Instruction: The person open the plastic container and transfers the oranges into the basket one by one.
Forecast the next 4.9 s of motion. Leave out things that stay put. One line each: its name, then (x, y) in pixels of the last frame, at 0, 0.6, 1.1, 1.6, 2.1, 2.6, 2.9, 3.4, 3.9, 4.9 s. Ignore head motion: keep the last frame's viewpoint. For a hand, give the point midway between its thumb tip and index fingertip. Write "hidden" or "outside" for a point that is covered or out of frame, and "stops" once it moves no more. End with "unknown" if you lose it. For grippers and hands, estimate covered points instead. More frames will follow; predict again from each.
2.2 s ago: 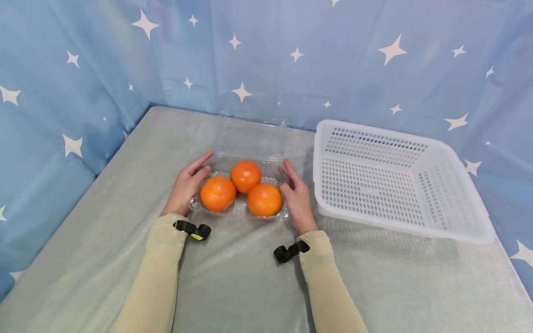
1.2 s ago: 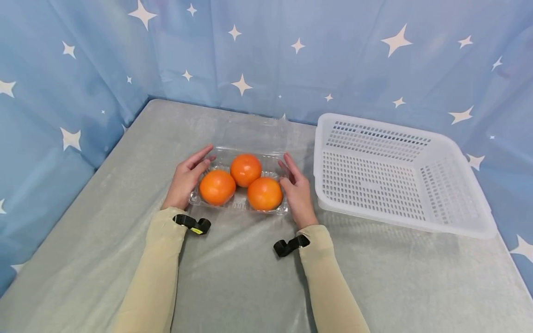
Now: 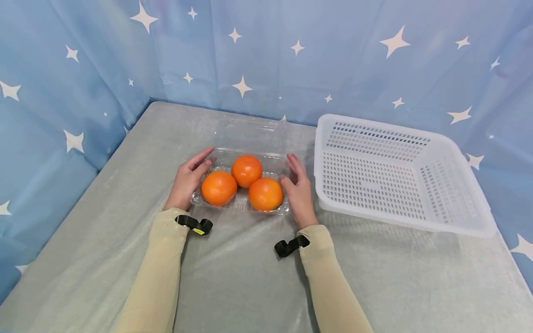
right hand: (291, 164) (286, 163) (279, 168) (271, 182) (265, 184) stops

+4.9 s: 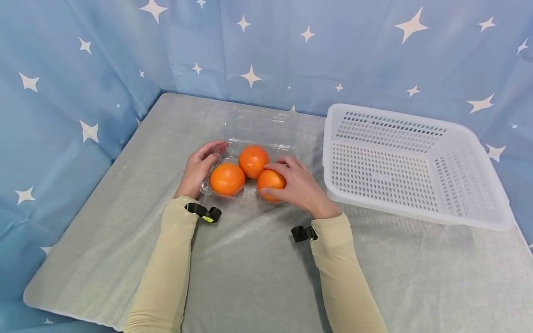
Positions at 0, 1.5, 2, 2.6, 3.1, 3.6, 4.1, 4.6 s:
right hand: (269, 179) (272, 179) (270, 181) (271, 177) (270, 182) (269, 178) (270, 173) (271, 167)

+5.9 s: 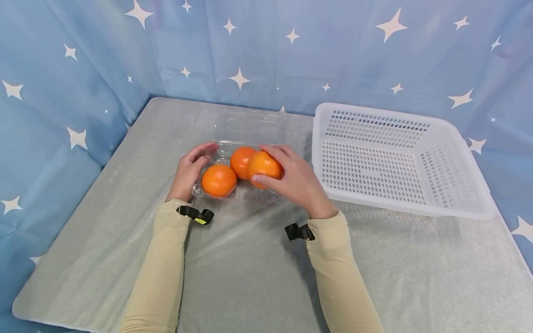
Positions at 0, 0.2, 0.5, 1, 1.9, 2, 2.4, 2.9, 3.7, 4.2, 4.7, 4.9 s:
orange: (266, 170) (266, 169) (268, 167) (273, 164) (282, 159) (282, 159) (287, 158) (297, 154) stops
right hand: (262, 162) (263, 162) (267, 160) (271, 157) (282, 150) (282, 150) (289, 148) (299, 145) stops

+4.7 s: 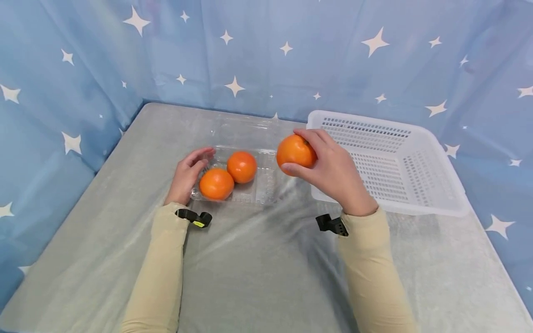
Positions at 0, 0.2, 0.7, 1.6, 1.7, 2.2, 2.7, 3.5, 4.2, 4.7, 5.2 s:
orange: (297, 155) (297, 157) (305, 157) (304, 149) (305, 147) (305, 145) (303, 148) (313, 139) (328, 131) (331, 127) (335, 126)
right hand: (294, 150) (295, 152) (300, 156) (301, 150) (302, 149) (302, 148) (300, 150) (311, 140) (326, 130) (330, 122) (334, 121)

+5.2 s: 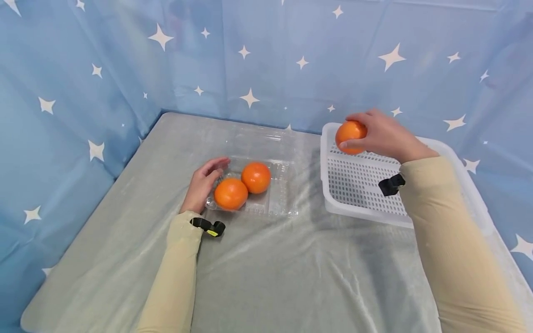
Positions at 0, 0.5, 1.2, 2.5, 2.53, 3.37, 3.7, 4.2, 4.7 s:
orange: (351, 138) (354, 140) (348, 145) (364, 159) (364, 159) (387, 168) (395, 169) (400, 168) (403, 169)
right hand: (351, 134) (353, 137) (347, 141) (362, 155) (363, 155) (387, 163) (395, 163) (404, 161) (409, 162)

